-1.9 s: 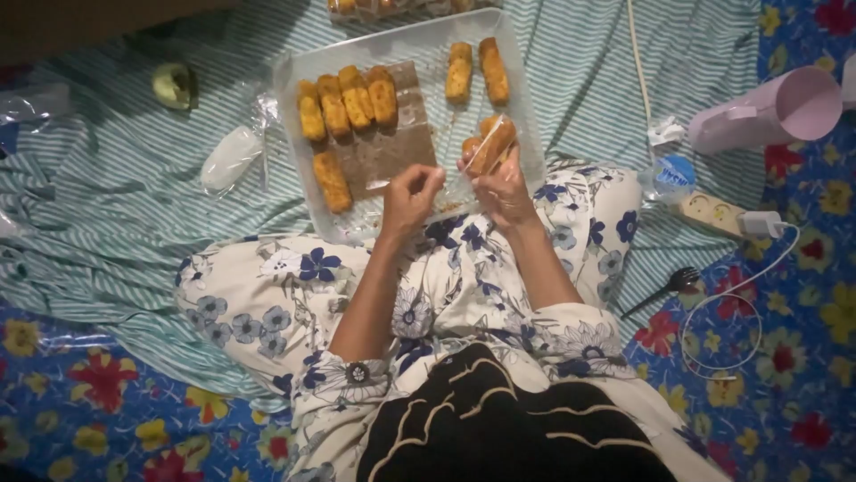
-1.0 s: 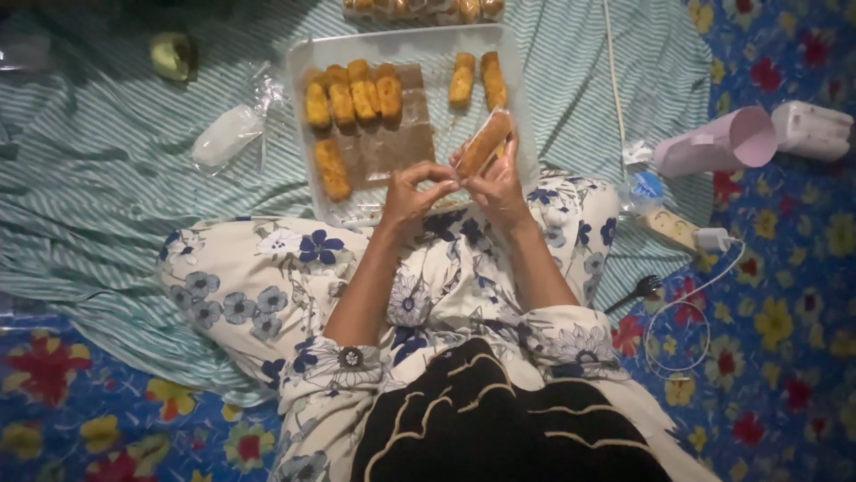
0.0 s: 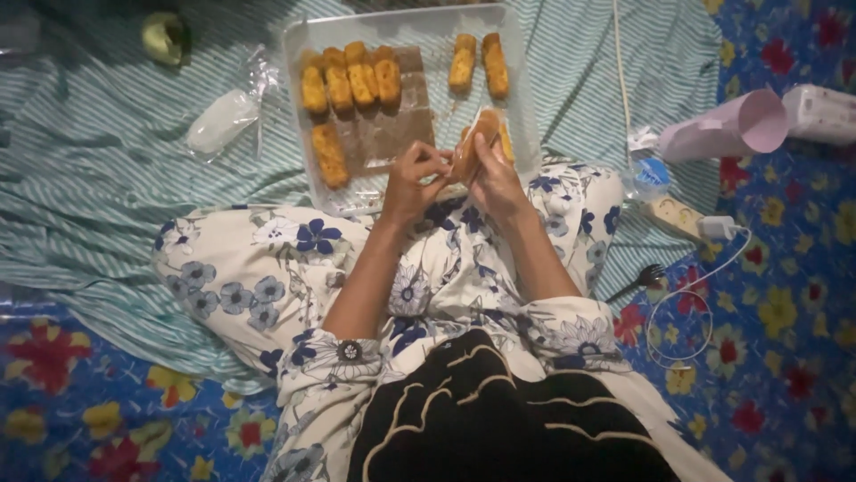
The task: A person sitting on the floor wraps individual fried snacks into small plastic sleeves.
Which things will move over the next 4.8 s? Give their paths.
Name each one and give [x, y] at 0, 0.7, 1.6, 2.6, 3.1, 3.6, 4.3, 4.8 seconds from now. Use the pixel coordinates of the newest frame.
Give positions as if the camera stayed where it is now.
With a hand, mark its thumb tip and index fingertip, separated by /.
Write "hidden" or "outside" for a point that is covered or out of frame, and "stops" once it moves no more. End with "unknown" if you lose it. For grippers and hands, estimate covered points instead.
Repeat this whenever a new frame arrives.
fried snack in clear plastic sleeve: [475, 146] [462, 145] [459, 167] [445, 189] [455, 186] stops
left hand: [456, 174]/[453, 174] [444, 159]/[436, 169] [445, 164]/[430, 168] [441, 164]/[439, 157] [437, 155]/[453, 157] [435, 160]/[435, 161] [432, 167]/[438, 163] [434, 171]/[446, 160]
right hand: [479, 134]/[477, 130] [463, 141]/[446, 135] [461, 167]/[454, 149] [445, 238]/[433, 179] [455, 230]/[433, 185] [461, 225]/[438, 180] stops

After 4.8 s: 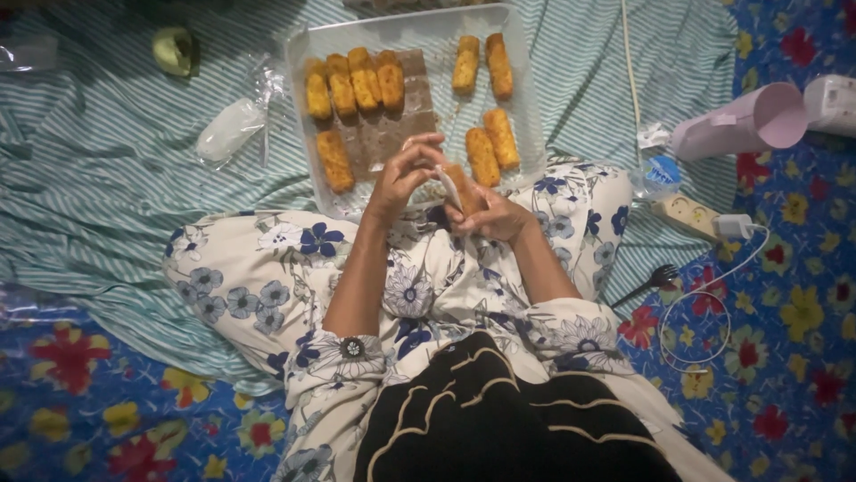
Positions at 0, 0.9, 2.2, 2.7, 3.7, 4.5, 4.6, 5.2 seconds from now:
left hand: [435, 173]/[447, 162] [432, 170]/[444, 159] [441, 156]/[445, 152] [439, 161]/[443, 155] [433, 165]/[440, 154] [449, 177]/[448, 172] [444, 169]/[441, 168] [441, 158]/[454, 157]
right hand: [462, 230]/[439, 180] [464, 227]/[439, 177] [463, 225]/[441, 176] [464, 224]/[442, 176] [467, 236]/[438, 187] [467, 248]/[435, 215] [465, 247]/[437, 214] [458, 235]/[442, 198]

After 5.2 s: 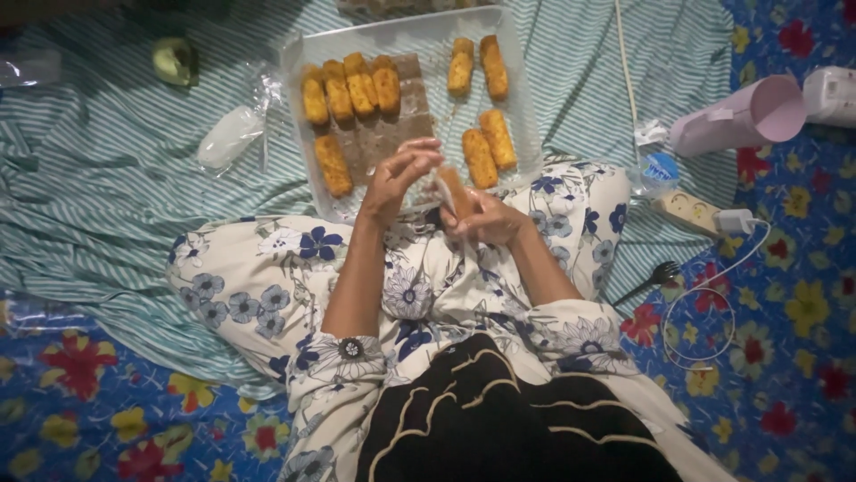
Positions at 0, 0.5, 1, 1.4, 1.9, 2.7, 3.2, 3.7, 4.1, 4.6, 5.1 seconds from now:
fried snack in clear plastic sleeve: [455, 193] [469, 116] [442, 115] [442, 118] [463, 37] outside outside outside outside outside outside
left hand: [434, 160]/[447, 159] [446, 176]/[437, 148] [438, 160]/[426, 137] [437, 156]/[426, 138] [434, 145]/[421, 122] [437, 130]/[431, 115] [438, 128]/[435, 116] [439, 126]/[435, 115] [439, 129]/[435, 117] [432, 138]/[421, 123] [472, 149]/[465, 104]
right hand: [453, 236]/[436, 199] [438, 143]/[455, 110] [426, 142]/[431, 114] [428, 136]/[432, 111] [447, 44]/[454, 25] outside outside outside outside [470, 39]/[469, 60] [438, 111]/[430, 99]

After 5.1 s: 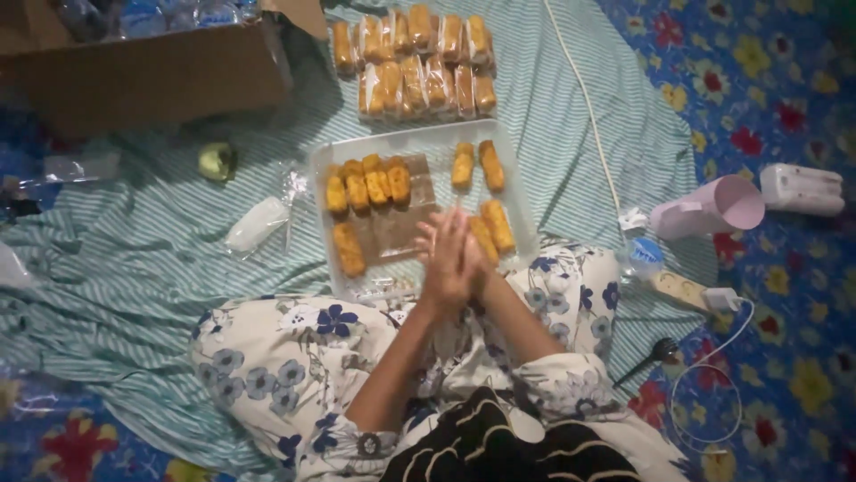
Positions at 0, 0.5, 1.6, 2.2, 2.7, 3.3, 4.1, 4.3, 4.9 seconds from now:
left hand: [477, 251]/[469, 214] [421, 216]/[430, 201] [408, 240]/[405, 236] [402, 241]/[398, 242] [399, 244]/[397, 242] [399, 242]/[395, 243] [395, 236]/[392, 222] [395, 233]/[391, 222] [273, 227]/[272, 218]
right hand: [445, 215]/[437, 203] [427, 232]/[419, 191] [576, 240]/[589, 242] [569, 239]/[582, 250] [567, 240]/[575, 246] [567, 237]/[573, 246] [564, 233]/[575, 239] [563, 229]/[573, 238] [563, 230]/[569, 234]

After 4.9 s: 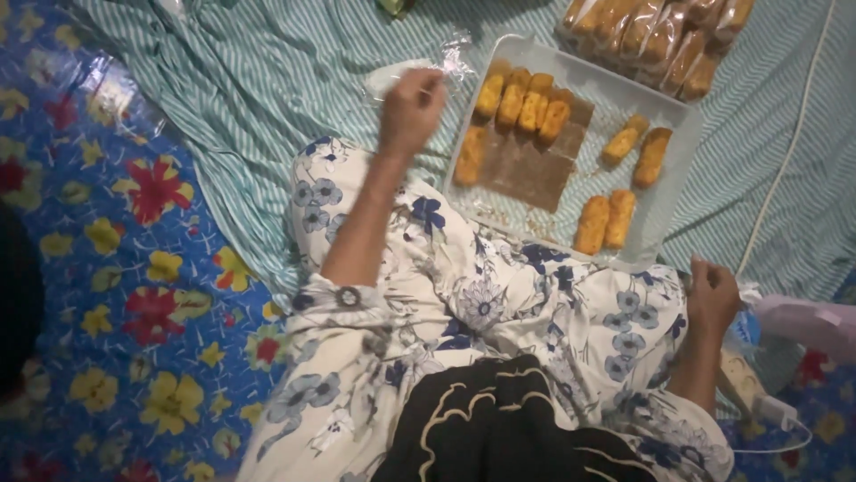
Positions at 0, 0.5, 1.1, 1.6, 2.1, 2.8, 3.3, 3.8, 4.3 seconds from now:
white paper liner: hidden hidden hidden hidden outside [460, 93] stops
white paper liner: hidden hidden hidden hidden hidden hidden hidden outside [533, 86]
left hand: [442, 87]/[446, 78] [379, 61]/[378, 51] [205, 14]/outside [193, 9]/outside outside unknown
right hand: [698, 260]/[696, 267] [700, 259]/[697, 266] [710, 257]/[711, 272] [701, 249]/[699, 256] [702, 252]/[701, 261] [707, 253]/[710, 262] [708, 249]/[709, 264] [710, 252]/[713, 256] [708, 244]/[726, 238]

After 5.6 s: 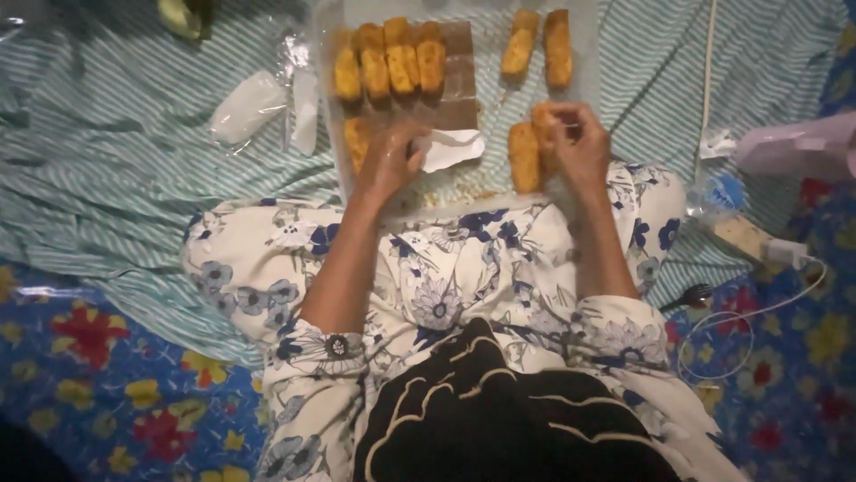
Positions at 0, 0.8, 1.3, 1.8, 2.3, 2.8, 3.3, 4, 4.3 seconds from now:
golden breaded fried snack: [524, 157] [528, 157] [528, 160] [505, 157] [457, 148] [431, 123] [451, 127] [452, 136] [452, 140]
left hand: [424, 156]/[431, 134] [424, 163]/[420, 141] [432, 157]/[420, 129] [492, 192]/[479, 150] [454, 171]/[448, 136] [435, 155]/[418, 117] [438, 159]/[434, 127] [437, 140]/[440, 136] [436, 143]/[439, 143]
right hand: [546, 121]/[548, 107] [523, 147]/[525, 121] [523, 162]/[529, 126] [496, 154]/[522, 111] [443, 139]/[471, 100] [484, 146]/[477, 127] [470, 148]/[471, 132] [476, 129]/[471, 121] [473, 120]/[469, 119]

